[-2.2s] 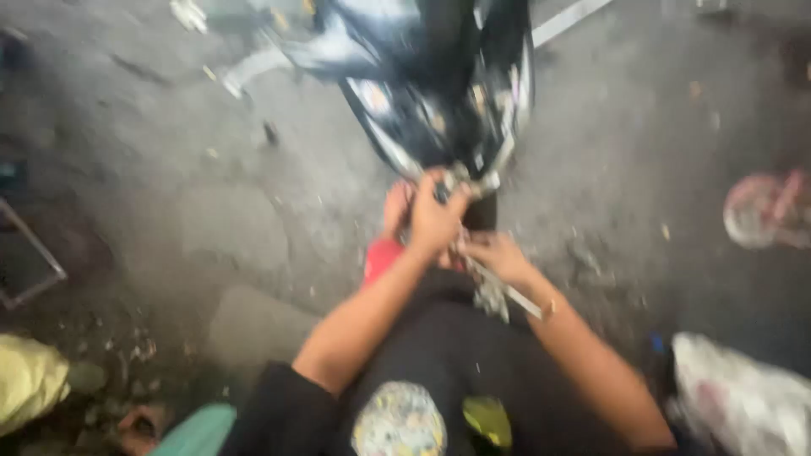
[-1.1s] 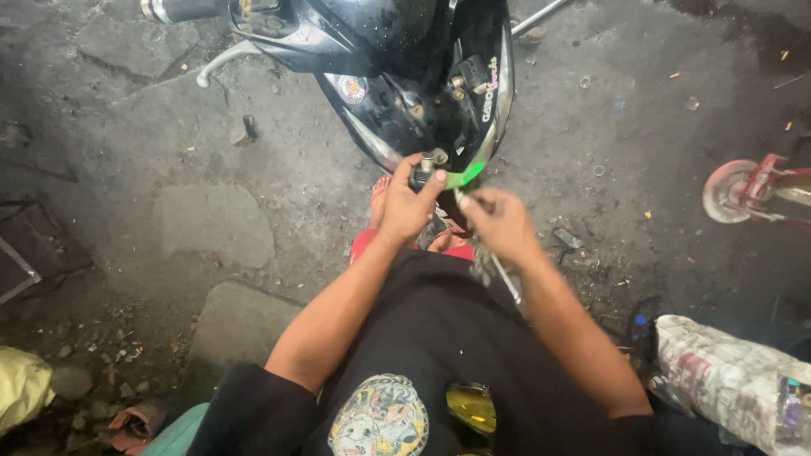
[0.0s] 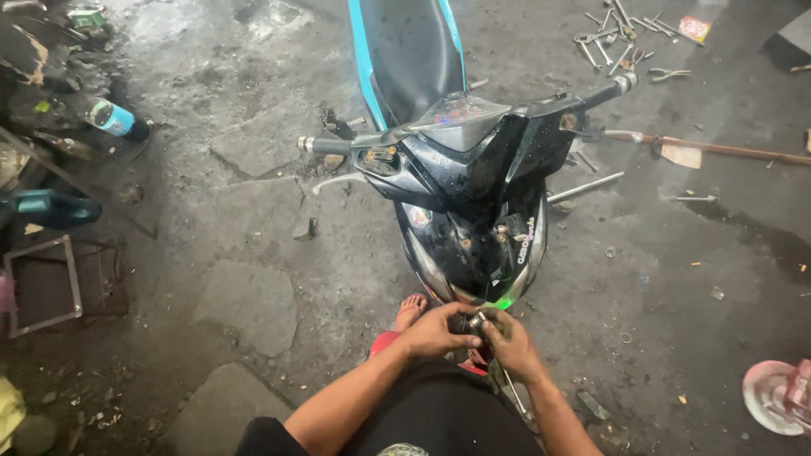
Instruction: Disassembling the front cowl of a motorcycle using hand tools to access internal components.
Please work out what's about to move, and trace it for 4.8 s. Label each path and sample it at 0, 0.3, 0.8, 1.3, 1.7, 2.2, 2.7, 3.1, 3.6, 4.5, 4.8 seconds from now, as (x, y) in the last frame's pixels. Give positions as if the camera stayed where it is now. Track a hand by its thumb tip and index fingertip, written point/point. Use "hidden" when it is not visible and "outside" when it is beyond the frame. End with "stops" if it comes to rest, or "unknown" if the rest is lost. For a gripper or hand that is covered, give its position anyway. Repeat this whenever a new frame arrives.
L-shaped metal hex key: (509, 384) (509, 384) (503, 389) (499, 390) (486, 376) (478, 364) (476, 347) (468, 277) (469, 262) (493, 288) (496, 282)
small black part with metal bracket: (465, 323) (468, 327) (464, 327) (460, 325) (459, 321) (452, 303) (452, 290) (456, 261) (462, 243) (472, 235) (473, 236)
grey bunch of keys: (497, 375) (494, 373) (491, 378) (482, 368) (475, 361) (467, 352) (462, 341) (469, 335) (471, 315) (475, 295) (521, 310)
left hand: (476, 335)/(476, 310) (429, 316)/(428, 292) (465, 304)/(460, 305) (466, 300)/(467, 301) (466, 300)/(466, 299) (458, 284)/(458, 284) (459, 301)/(464, 277) (463, 266)/(464, 252) (468, 253)/(467, 245) (471, 250)/(480, 247) (473, 252)/(482, 250)
right hand: (484, 321)/(477, 311) (485, 321)/(479, 310) (477, 324)/(472, 311) (471, 322)/(466, 307) (472, 318)/(467, 304) (463, 304)/(466, 296) (467, 297)/(471, 294) (465, 284)/(469, 282) (472, 272)/(474, 273) (479, 258)/(475, 265) (509, 290)/(526, 272)

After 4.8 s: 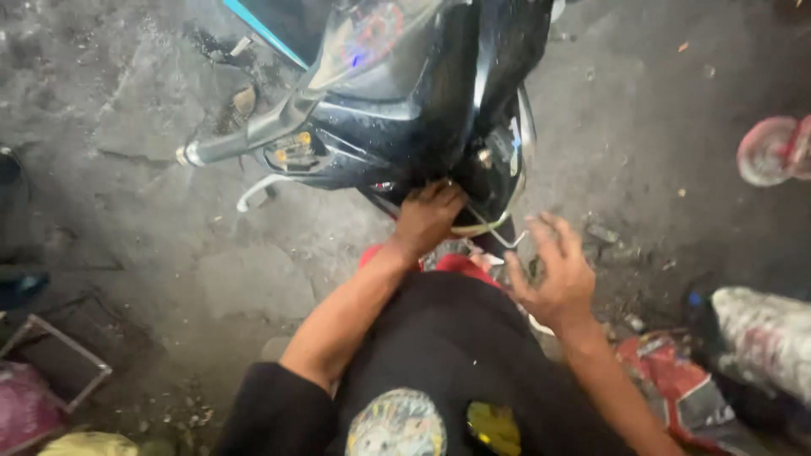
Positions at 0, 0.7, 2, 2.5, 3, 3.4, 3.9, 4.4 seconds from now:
L-shaped metal hex key: (492, 231) (478, 225) (490, 241) (483, 237) (487, 229) (472, 220) (469, 216) (479, 231)
small black part with metal bracket: (446, 185) (445, 209) (442, 203) (443, 206) (443, 203) (438, 198) (434, 199) (441, 200)
grey bunch of keys: (535, 270) (483, 305) hidden (480, 313) (485, 293) (484, 290) (483, 298) (499, 302)
left hand: (453, 206)/(462, 198) (445, 222)/(451, 190) (435, 219)/(450, 186) (436, 218)/(459, 187) (437, 218)/(448, 183) (441, 217)/(436, 191) (436, 213)/(437, 189) (439, 214)/(440, 198)
right hand: (513, 248)/(527, 222) (487, 256)/(495, 234) (503, 264)/(501, 255) (488, 273)/(487, 245) (501, 251)/(498, 248) (499, 253)/(514, 247) (495, 250)/(497, 245) (488, 266)/(490, 258)

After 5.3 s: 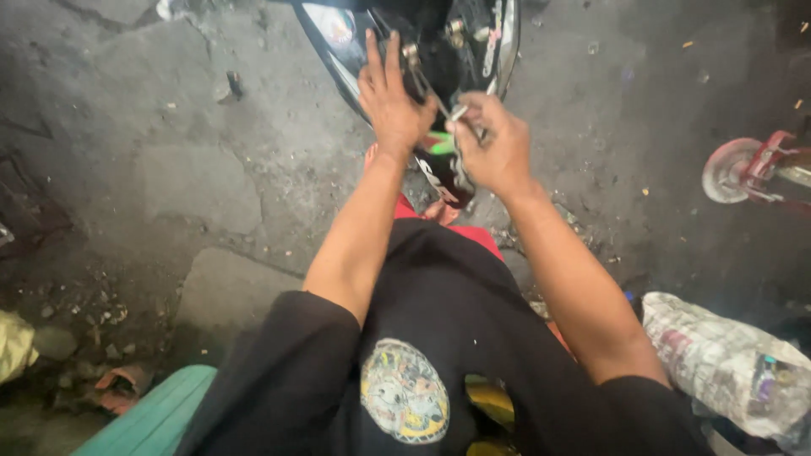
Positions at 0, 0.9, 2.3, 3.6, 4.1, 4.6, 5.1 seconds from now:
L-shaped metal hex key: (433, 96) (441, 97) (439, 91) (440, 91) (440, 87) (442, 87) (460, 93)
small black part with metal bracket: (408, 66) (397, 58) (398, 54) (399, 57) (399, 57) (399, 57) (408, 48)
left hand: (431, 99)/(393, 37) (422, 81)/(395, 82) (406, 84)/(375, 57) (437, 121)/(429, 116) (442, 111)/(435, 115) (434, 98)/(422, 109) (456, 91)/(457, 62)
right hand: (452, 124)/(459, 102) (460, 118)/(465, 100) (464, 114)/(468, 96) (466, 113)/(472, 94) (466, 111)/(476, 92) (468, 113)/(477, 94) (471, 102)/(483, 85)

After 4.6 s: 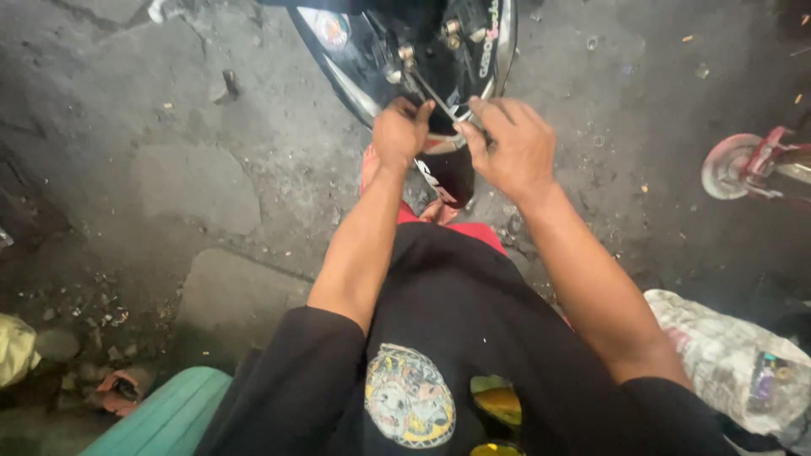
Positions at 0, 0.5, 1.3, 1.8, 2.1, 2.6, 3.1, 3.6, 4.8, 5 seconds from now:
L-shaped metal hex key: (433, 95) (451, 101) (434, 104) (436, 98) (443, 100) (436, 85) (427, 95) (424, 100) stops
small black part with metal bracket: (393, 65) (401, 55) (413, 39) (415, 32) (407, 37) (393, 46) (384, 62) (384, 71) stops
left hand: (428, 101)/(415, 111) (448, 98)/(448, 68) (424, 87)/(428, 72) (429, 84)/(425, 81) (434, 80)/(429, 76) (420, 127)/(421, 115) (361, 40)/(366, 68) (385, 38)/(369, 58) (383, 41)/(363, 61) (383, 41)/(362, 60)
right hand: (460, 121)/(469, 101) (463, 110)/(474, 92) (457, 107)/(463, 107) (459, 102)/(466, 101) (470, 120)/(490, 80) (459, 114)/(461, 101) (449, 117)/(462, 94) (442, 122)/(456, 98) (435, 123)/(467, 131) (437, 117)/(462, 134)

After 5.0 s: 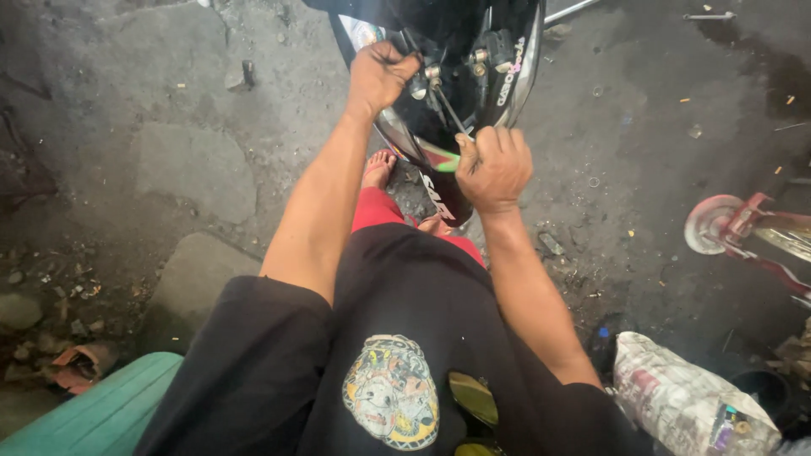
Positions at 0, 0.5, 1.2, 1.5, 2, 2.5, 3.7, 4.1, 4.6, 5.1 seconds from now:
L-shaped metal hex key: (451, 113) (457, 111) (452, 111) (445, 111) (440, 94) (442, 87) (465, 101) stops
small black part with metal bracket: (418, 80) (421, 75) (421, 75) (425, 79) (425, 79) (424, 75) (419, 90) (425, 92) stops
left hand: (417, 55)/(395, 68) (418, 114)/(407, 88) (437, 169)/(429, 158) (412, 108)/(414, 68) (409, 93)/(430, 59) (406, 90)/(429, 60) (400, 96)/(440, 68) (427, 98)/(445, 77) stops
right hand: (464, 131)/(483, 151) (472, 137)/(473, 139) (467, 136)/(475, 135) (460, 112)/(471, 120) (440, 102)/(451, 105) (445, 98)/(452, 96) (481, 100)/(500, 98) (484, 100)/(506, 98) (486, 103)/(504, 106) (483, 104)/(499, 111)

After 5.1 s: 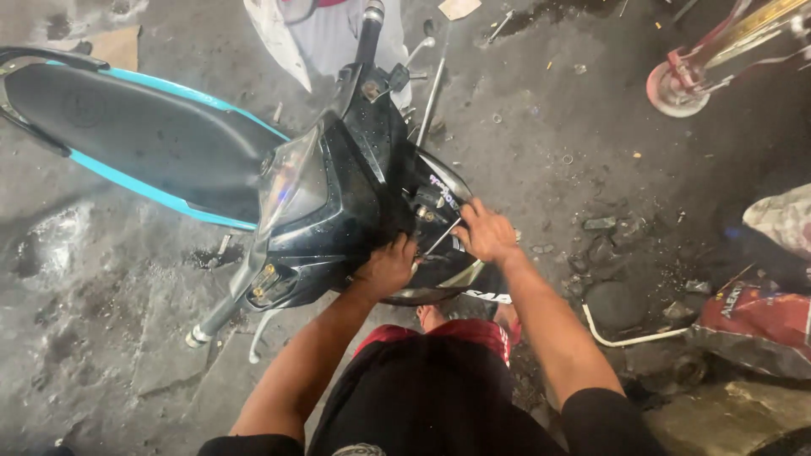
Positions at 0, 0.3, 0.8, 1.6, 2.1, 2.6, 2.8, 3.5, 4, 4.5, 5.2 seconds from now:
L-shaped metal hex key: (442, 237) (441, 239) (439, 250) (438, 258) (438, 252) (441, 237) (453, 235) (479, 269) (477, 259) (480, 249) (529, 251)
small black part with metal bracket: (416, 260) (415, 262) (413, 267) hidden hidden hidden hidden (399, 257) stops
grey bunch of keys: hidden hidden hidden hidden hidden hidden hidden (507, 309) (512, 318) (524, 295) (584, 289)
left hand: (420, 259)/(414, 237) (419, 258)/(413, 237) (423, 270)/(414, 244) (416, 258)/(411, 245) (417, 255)/(411, 242) (414, 258)/(413, 239) (416, 272)/(412, 234) (477, 303)/(474, 296) (486, 305)/(480, 297) (459, 338)/(455, 337) (413, 301)/(418, 302)
right hand: (451, 228)/(464, 219) (459, 234)/(470, 225) (455, 238)/(468, 231) (456, 252)/(471, 235) (452, 260)/(466, 255) (439, 242)/(443, 244) (457, 243)/(460, 246) (486, 247)/(478, 249) (481, 256)/(476, 264) (487, 258)/(490, 258) (534, 254)/(532, 259)

